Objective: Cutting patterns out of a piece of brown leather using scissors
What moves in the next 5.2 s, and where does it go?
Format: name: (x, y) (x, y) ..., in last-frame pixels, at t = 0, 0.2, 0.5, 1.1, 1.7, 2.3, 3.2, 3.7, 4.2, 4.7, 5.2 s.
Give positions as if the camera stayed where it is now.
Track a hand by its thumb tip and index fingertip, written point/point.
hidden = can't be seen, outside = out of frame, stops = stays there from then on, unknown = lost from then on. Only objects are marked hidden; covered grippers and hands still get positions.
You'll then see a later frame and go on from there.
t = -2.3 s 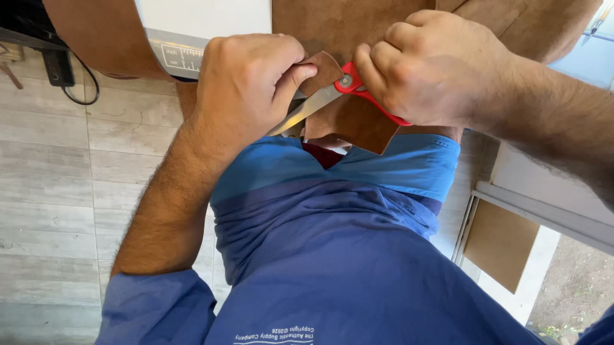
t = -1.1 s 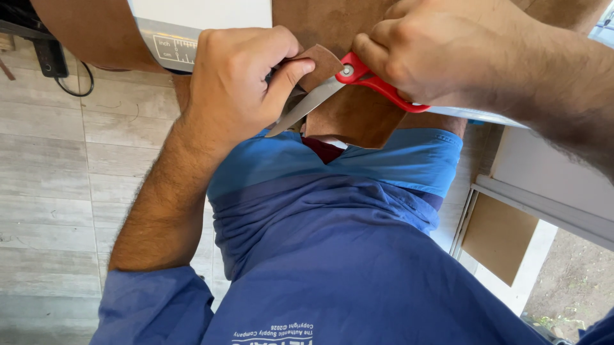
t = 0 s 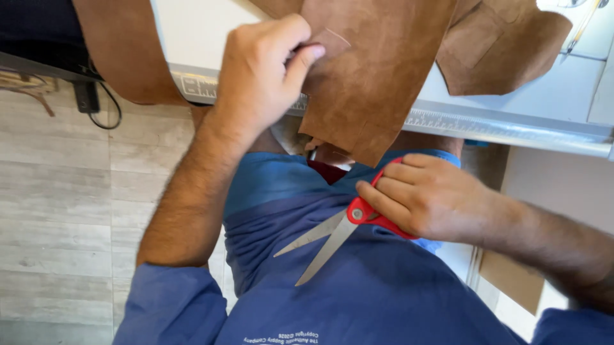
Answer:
red-handled scissors: (356, 214) (372, 214) (415, 179) (399, 175) (415, 174) (402, 138) (429, 123) (436, 124) (411, 222) (391, 187) (384, 174)
brown leather panel with notched corners: (374, 62) (374, 62) (374, 62) (374, 62) (374, 62) (380, 43) (357, 50) (360, 47) (363, 52) (364, 61) (364, 69)
small brown leather scrap: (330, 44) (342, 32) outside hidden hidden hidden hidden hidden hidden hidden hidden
left hand: (320, 47)/(296, 54) (329, 38)/(308, 45) outside outside (304, 124)/(301, 146) (364, 139)/(352, 169) (351, 124)/(356, 168) (371, 124)/(363, 156) (377, 118)/(370, 154) (379, 123)/(370, 159) (380, 130)/(373, 162)
right hand: (369, 196)/(361, 186) (373, 217)/(371, 193) (391, 203)/(398, 189) (378, 203)/(381, 164) (390, 195)/(404, 168) (373, 153)/(395, 130) (400, 143)/(419, 120) (404, 142)/(426, 119) (398, 251)/(403, 244) (380, 213)/(378, 210) (374, 202)/(371, 192)

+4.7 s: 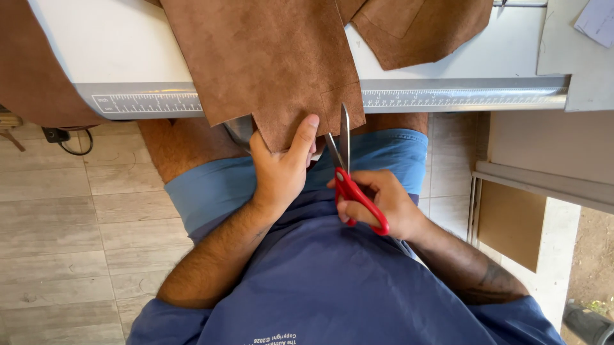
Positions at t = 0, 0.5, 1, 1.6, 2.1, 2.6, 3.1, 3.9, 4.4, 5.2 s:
red-handled scissors: (343, 178) (337, 165) (337, 164) (336, 166) (335, 167) (331, 170) (330, 162) (329, 160) stops
brown leather panel with notched corners: (267, 53) (272, 62) (273, 64) (271, 69) (271, 70) (269, 70) (271, 75) stops
left hand: (315, 114)/(314, 153) (319, 121)/(319, 155) (319, 122)/(317, 157) (316, 121)/(315, 154) (315, 121)/(315, 154) (313, 125)/(309, 156) (313, 133)/(307, 150) (312, 136)/(307, 150) (312, 140)/(306, 151) (312, 142)/(306, 156)
right hand: (335, 207)/(333, 204) (330, 196)/(327, 186) (329, 193)/(327, 186) (328, 191)/(329, 190) (328, 193)/(330, 191) (324, 198)/(324, 191) (322, 190)/(322, 184) (320, 189)/(318, 180) (325, 182)/(320, 171) (319, 183)/(316, 171)

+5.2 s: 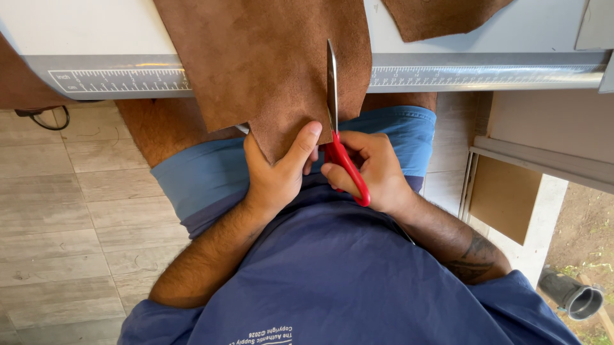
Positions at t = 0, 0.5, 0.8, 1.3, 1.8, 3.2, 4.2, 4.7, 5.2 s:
red-handled scissors: (335, 140) (333, 140) (333, 142) (347, 189) (347, 154) (312, 142) (315, 145) (305, 146) (307, 142)
brown leather panel with notched corners: (271, 52) (270, 55) (271, 56) (233, 43) (228, 50) (233, 62) (235, 26) outside outside
small brown leather scrap: hidden hidden hidden hidden (269, 138) (258, 145) (262, 141) (237, 146) (242, 140)
left hand: (316, 127)/(309, 142) (315, 126)/(310, 148) (315, 125)/(310, 153) (230, 110)/(225, 143) (261, 124)/(224, 99) (254, 126)/(229, 120) (248, 126)/(202, 92) (220, 137)/(173, 110) (232, 121)/(185, 85)
right hand: (323, 171)/(319, 157) (325, 166)/(322, 148) (321, 168)/(318, 152) (348, 214)/(342, 199) (356, 182)/(348, 166) (328, 173)/(341, 161) (328, 169)/(321, 156) (315, 172)/(313, 162) (315, 170)/(311, 160)

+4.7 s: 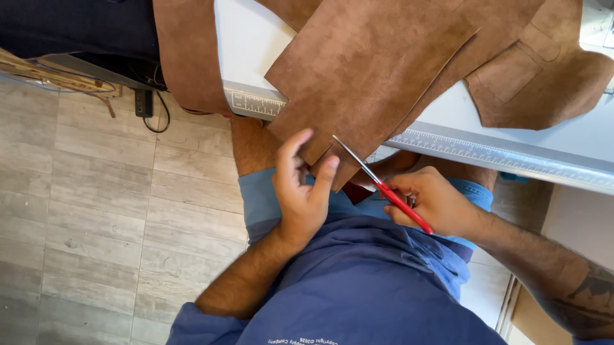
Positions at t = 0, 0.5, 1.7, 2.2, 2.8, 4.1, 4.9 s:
brown leather panel with notched corners: (369, 67) (373, 66) (365, 94) (364, 96) (364, 99) (365, 105) (358, 100)
small brown leather scrap: (341, 168) (344, 165) (346, 172) (344, 174) (348, 182) (348, 187) (338, 180)
left hand: (331, 157)/(306, 131) (339, 150)/(320, 117) (347, 161)/(322, 111) (346, 164)/(320, 112) (351, 174)/(317, 110) (352, 182)/(308, 110) (339, 169)/(299, 105)
right hand: (384, 209)/(383, 201) (387, 206)/(384, 198) (383, 204)/(383, 199) (383, 205)/(399, 205) (377, 210)/(377, 201) (375, 208)/(393, 206) (386, 224)/(381, 210)

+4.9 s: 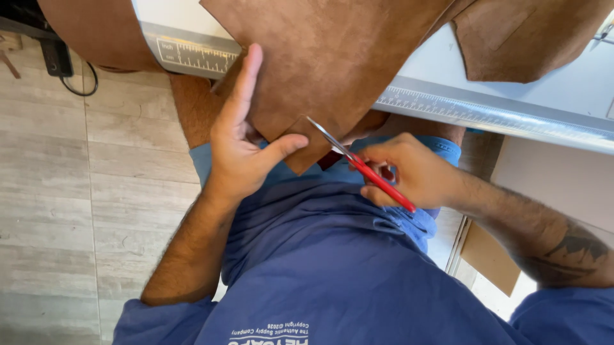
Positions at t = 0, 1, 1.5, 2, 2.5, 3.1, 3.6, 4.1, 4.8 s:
red-handled scissors: (355, 161) (421, 200) (399, 194) (392, 153) (391, 151) (390, 149) (385, 155) (449, 201) outside
brown leather panel with notched corners: (326, 46) (374, 2) (370, 5) (364, 24) (361, 24) (360, 26) (361, 26) outside outside
small brown leather scrap: (306, 149) (399, 120) (410, 115) (418, 123) (417, 123) (415, 123) (413, 125) (374, 114) (362, 137)
left hand: (307, 136)/(250, 53) (377, 125)/(376, 91) (370, 125)/(372, 85) (379, 152)/(372, 104) (380, 154)/(373, 105) (380, 152)/(371, 104) (374, 148)/(364, 99) (350, 129)/(315, 60) (369, 119)/(337, 65)
right hand: (362, 192)/(355, 177) (410, 229)/(399, 211) (391, 228)/(388, 227) (374, 182)/(372, 181) (374, 178)/(376, 180) (374, 175)/(376, 179) (366, 185)/(370, 183) (444, 245)/(425, 206) (383, 54)/outside

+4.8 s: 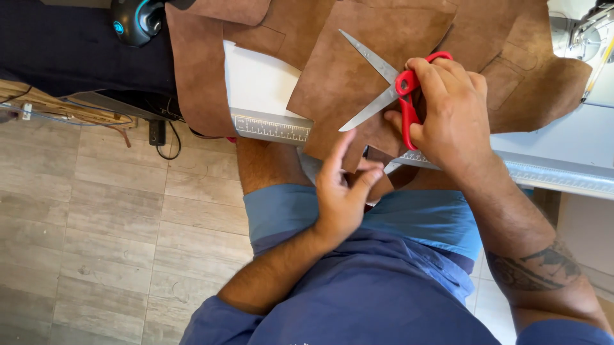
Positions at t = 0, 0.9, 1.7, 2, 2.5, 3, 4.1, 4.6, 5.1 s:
red-handled scissors: (404, 84) (426, 213) (463, 229) (497, 238) (560, 268) (445, 258) (473, 232) (334, 235) (402, 221)
brown leather panel with notched corners: (360, 72) (360, 72) (365, 90) (448, 213) (473, 191) (393, 206) (175, 95) hidden hidden
small brown leather scrap: (376, 182) hidden hidden (293, 54) stops
left hand: (380, 168)/(354, 130) (310, 45)/(292, 13) (354, 111)/(341, 75) (433, 207)/(447, 206) (449, 211)/(449, 146) (352, 200)/(380, 216) (144, 110)/(139, 94) unknown
right hand: (391, 122)/(411, 67) (404, 226)/(420, 200) (433, 243)/(447, 208) (488, 273)/(457, 219) (510, 273)/(522, 262) (435, 308)/(432, 232) (442, 247)/(449, 220) (326, 267)/(326, 245) (384, 247)/(384, 217)

